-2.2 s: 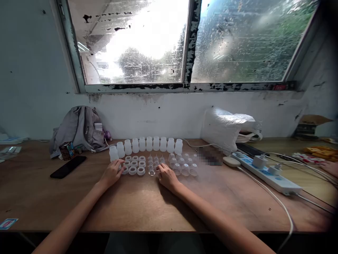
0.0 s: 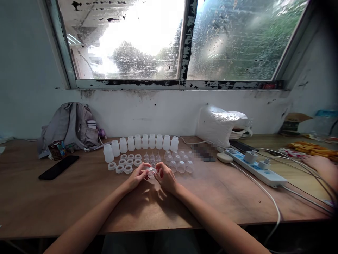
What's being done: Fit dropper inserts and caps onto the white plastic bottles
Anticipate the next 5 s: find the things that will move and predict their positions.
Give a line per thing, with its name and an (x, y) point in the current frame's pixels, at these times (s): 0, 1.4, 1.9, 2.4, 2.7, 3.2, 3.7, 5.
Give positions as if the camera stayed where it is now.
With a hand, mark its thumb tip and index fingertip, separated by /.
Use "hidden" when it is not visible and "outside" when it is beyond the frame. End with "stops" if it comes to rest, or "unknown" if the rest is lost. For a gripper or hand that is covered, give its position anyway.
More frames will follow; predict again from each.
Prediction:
white plastic bottle: (108, 153) (108, 153) (108, 153) (108, 153) (108, 153) (108, 153) (108, 153) (142, 164)
white screw collar ring: (151, 172) (155, 176) (154, 174) (154, 174) (155, 174) (152, 169) (155, 168) (156, 162)
clear dropper insert: (153, 171) (155, 176) (154, 173) (153, 173) (153, 174) (152, 168) (156, 165) (160, 162)
left hand: (149, 170)/(151, 167) (154, 172)/(156, 173) (156, 178)/(157, 169) (152, 171)/(154, 170) (153, 173)/(155, 171) (150, 170)/(152, 166) (141, 160)/(143, 157) (142, 169)/(143, 159)
right hand: (156, 173)/(156, 170) (156, 173)/(158, 175) (157, 175)/(157, 172) (155, 173)/(156, 172) (156, 174)/(156, 172) (154, 174)/(153, 165) (154, 171)/(153, 162) (159, 165)/(160, 160)

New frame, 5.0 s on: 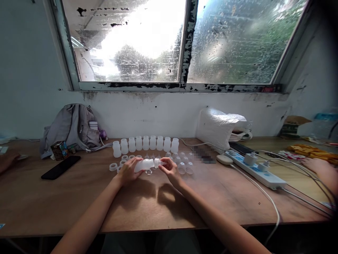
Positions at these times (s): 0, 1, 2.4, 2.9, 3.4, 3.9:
white plastic bottle: (144, 165) (148, 169) (147, 170) (149, 171) (150, 169) (147, 169)
white screw collar ring: (157, 163) (158, 169) (157, 167) (159, 171) (159, 166) (155, 165)
clear dropper insert: (161, 163) (161, 169) (161, 166) (162, 170) (162, 164) (160, 162)
clear dome cap: (173, 167) (173, 167) (173, 167) (173, 167) (173, 167) (169, 160)
left hand: (143, 170)/(144, 160) (145, 174)/(148, 165) (146, 177)/(148, 166) (149, 178)/(151, 167) (149, 175)/(150, 164) (147, 173)/(147, 164)
right hand: (160, 166)/(161, 161) (161, 164)/(163, 178) (157, 171)/(158, 160) (157, 173)/(157, 168) (165, 162)/(164, 161) (172, 155)/(173, 158)

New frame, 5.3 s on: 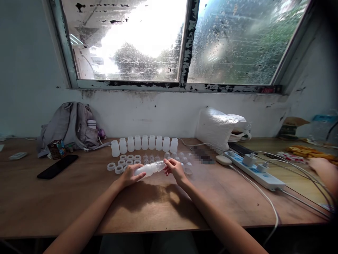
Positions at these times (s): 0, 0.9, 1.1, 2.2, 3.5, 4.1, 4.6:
white plastic bottle: (145, 171) (147, 176) (148, 176) (104, 148) (107, 153) stops
white screw collar ring: (154, 167) (157, 174) (158, 174) (102, 141) (106, 145) stops
white screw collar ring: hidden hidden hidden (127, 169) (146, 156) (145, 173) (146, 171)
clear dropper insert: (159, 165) (161, 173) (162, 173) (100, 138) (105, 141) stops
clear dome cap: (161, 165) (161, 174) (163, 173) (100, 138) (105, 141) stops
left hand: (145, 173)/(146, 170) (148, 179)/(149, 175) (151, 180)/(151, 174) (109, 151)/(103, 149) (146, 160)/(146, 156) (149, 179)/(149, 170) (146, 166)/(146, 168)
right hand: (165, 159)/(166, 165) (163, 165)/(163, 173) (166, 165)/(165, 174) (156, 172)/(156, 173) (147, 178)/(146, 173) (155, 171)/(151, 169) (152, 174)/(147, 168)

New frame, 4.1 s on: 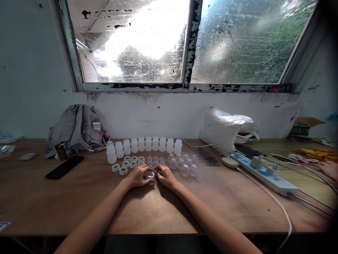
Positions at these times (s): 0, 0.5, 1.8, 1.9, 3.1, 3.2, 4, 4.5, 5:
white plastic bottle: (119, 150) (119, 150) (119, 150) (119, 150) (119, 150) (119, 150) (120, 151) (124, 148) (159, 172)
white screw collar ring: (149, 175) (150, 173) (159, 170) (159, 169) (155, 166) (155, 167) (160, 165) (160, 165) (164, 159)
clear dropper insert: (151, 174) (152, 172) (159, 171) (159, 170) (155, 165) (155, 165) (161, 162) (161, 162) (165, 157)
left hand: (153, 181)/(153, 172) (150, 168)/(150, 170) (156, 180)/(160, 167) (156, 179)/(160, 167) (153, 167)/(156, 162) (153, 167)/(158, 162) (126, 144)/(124, 142) (124, 140)/(123, 141) (155, 163)/(157, 164)
right hand: (159, 173)/(155, 171) (156, 176)/(151, 170) (161, 168)/(163, 168) (161, 168)/(163, 168) (156, 166)/(155, 162) (159, 162)/(156, 159) (162, 160)/(162, 161) (162, 159)/(162, 159) (168, 156)/(166, 155)

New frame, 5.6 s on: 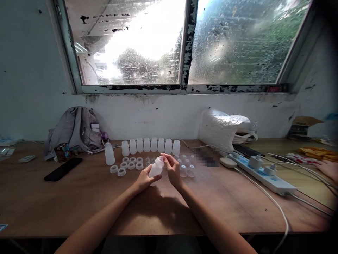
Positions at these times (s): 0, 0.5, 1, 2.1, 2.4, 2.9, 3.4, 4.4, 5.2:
white plastic bottle: (155, 171) (151, 173) (150, 173) (151, 169) (150, 168) (152, 178) (151, 170) (145, 167) (148, 174)
white screw collar ring: (160, 161) (158, 163) (157, 163) (158, 165) (157, 165) (158, 166) (156, 161) (154, 163) (159, 172)
clear dropper insert: (162, 157) (160, 161) (160, 161) (161, 164) (159, 164) (160, 161) (158, 159) (158, 162) (162, 171)
clear dome cap: hidden hidden hidden hidden hidden hidden hidden (163, 159) (163, 171)
left hand: (161, 176)/(159, 171) (157, 174)/(156, 173) (156, 175)/(155, 173) (153, 175)/(150, 165) (151, 173)/(149, 163) (157, 175)/(160, 176) (157, 175)/(153, 169) (149, 171)/(146, 163) (152, 178)/(152, 171)
right hand: (165, 158)/(161, 156) (163, 158)/(159, 157) (163, 158)/(160, 159) (159, 161)/(158, 163) (158, 161)/(158, 164) (159, 163)/(153, 158) (158, 163)/(156, 158) (168, 155)/(167, 155) (164, 162)/(162, 170)

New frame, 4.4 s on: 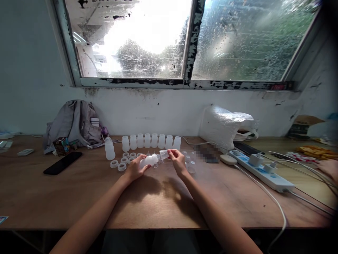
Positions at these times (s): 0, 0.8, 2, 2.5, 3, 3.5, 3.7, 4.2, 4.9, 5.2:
white plastic bottle: (147, 162) (150, 169) (154, 168) (157, 165) (158, 167) (126, 145) (120, 145) stops
white screw collar ring: (155, 159) (160, 167) (163, 163) (157, 156) (157, 154) (124, 137) (118, 138) stops
clear dropper insert: (159, 157) (163, 167) (166, 162) (157, 152) (156, 151) hidden hidden hidden hidden (117, 136)
clear dome cap: (164, 155) (164, 167) (166, 162) (157, 152) (156, 150) (124, 133) (118, 134) stops
left hand: (150, 166)/(148, 158) (153, 173)/(153, 166) (155, 169)/(156, 161) (157, 172)/(156, 159) (160, 152)/(158, 150) (126, 134)/(125, 132) (121, 135)/(119, 133) (119, 136)/(117, 134) (122, 135)/(122, 131) (137, 152)/(138, 150)
right hand: (169, 151)/(168, 151) (166, 158)/(163, 166) (166, 154)/(164, 157) (167, 153)/(159, 153) (167, 153)/(162, 153) (161, 158)/(159, 157) (160, 159)/(158, 158) (160, 159)/(159, 158) (160, 160)/(159, 161) (158, 165)/(157, 163)

